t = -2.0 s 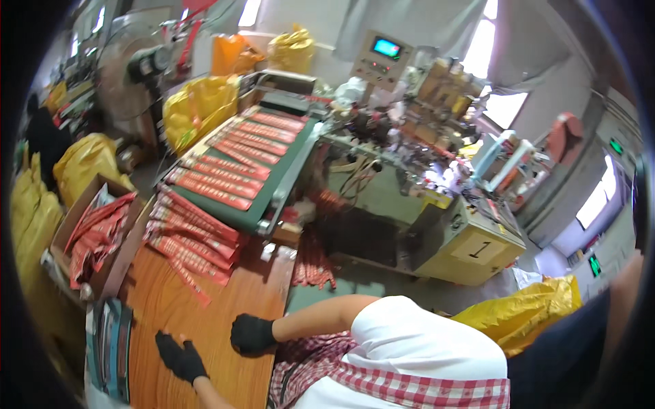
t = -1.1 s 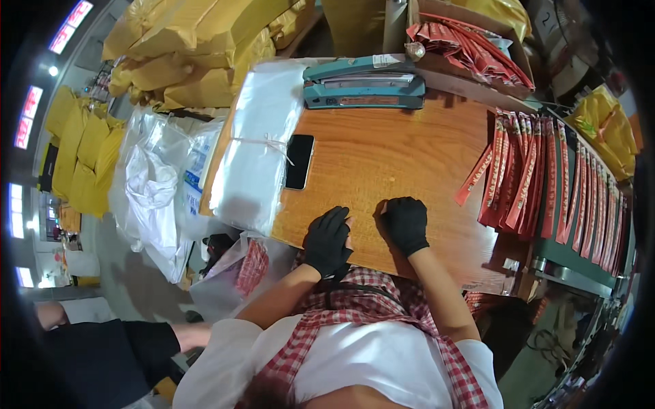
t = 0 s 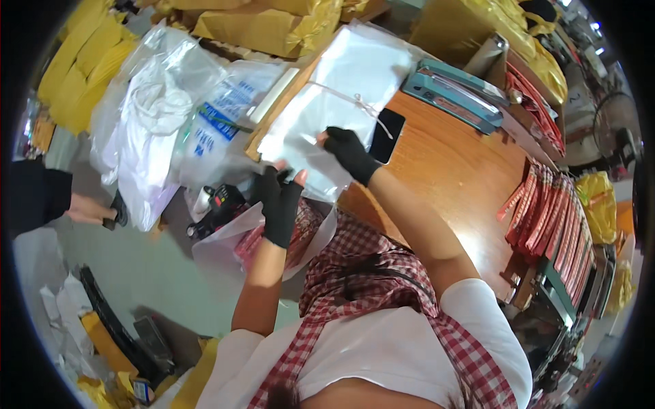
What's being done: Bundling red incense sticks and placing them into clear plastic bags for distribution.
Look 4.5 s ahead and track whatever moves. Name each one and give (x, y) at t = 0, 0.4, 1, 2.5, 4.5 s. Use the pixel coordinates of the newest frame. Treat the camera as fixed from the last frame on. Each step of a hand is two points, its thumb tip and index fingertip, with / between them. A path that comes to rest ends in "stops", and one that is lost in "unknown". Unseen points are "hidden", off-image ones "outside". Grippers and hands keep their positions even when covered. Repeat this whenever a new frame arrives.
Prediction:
bundle of red incense packets: (551, 223) (551, 223) (539, 217) (461, 183) (433, 263)
clear plastic bag: (312, 143) (307, 142) (326, 133) stops
left hand: (292, 173)/(289, 171) (290, 144)/(293, 150) (455, 171)/(458, 143) (481, 198)/(468, 174) (445, 238)/(458, 216)
right hand: (319, 142)/(317, 141) (366, 123)/(366, 125) (571, 275)/(579, 281) (474, 267)/(478, 254) (483, 255)/(498, 226)

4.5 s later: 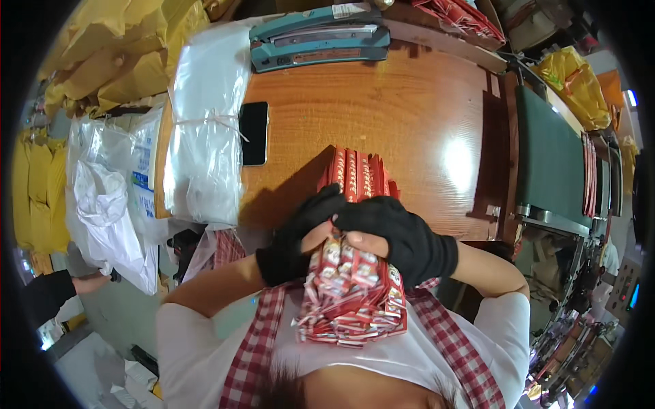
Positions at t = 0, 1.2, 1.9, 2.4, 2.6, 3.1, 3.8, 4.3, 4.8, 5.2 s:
bundle of red incense packets: (353, 251) (417, 136) (350, 186) (360, 198) (360, 198) (360, 197) (341, 206) (372, 221) (391, 214) (365, 195)
clear plastic bag: (207, 164) (207, 164) (207, 164) (207, 164) (207, 164) (207, 164) (262, 142) (295, 111) (374, 121) (343, 106)
left hand: (330, 236)/(337, 205) (415, 202)/(393, 61) (347, 139)/(359, 99) (356, 143)/(369, 121) (341, 144)/(365, 118) (341, 139)/(367, 128) (260, 141)/(245, 125) (404, 164)/(393, 152) (356, 211)/(348, 168) (348, 159)/(354, 143)
right hand: (364, 258)/(352, 229) (381, 228)/(461, 86) (365, 134)/(342, 71) (366, 124)/(325, 99) (368, 122)/(340, 118) (372, 117)/(330, 101) (352, 132)/(310, 130) (384, 135)/(342, 82) (436, 150)/(393, 98) (380, 135)/(346, 127)

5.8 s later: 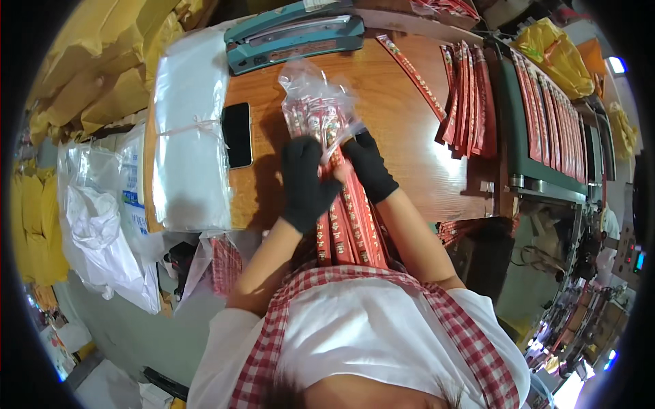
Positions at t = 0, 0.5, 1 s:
bundle of red incense packets: (338, 184) (324, 184) (325, 185)
clear plastic bag: (317, 104) (298, 117) (288, 132)
left hand: (342, 164)/(320, 158) (289, 166)/(277, 170) (276, 157)/(268, 158)
right hand: (343, 141)/(346, 118) (396, 239)/(404, 226) (340, 158)/(338, 139)

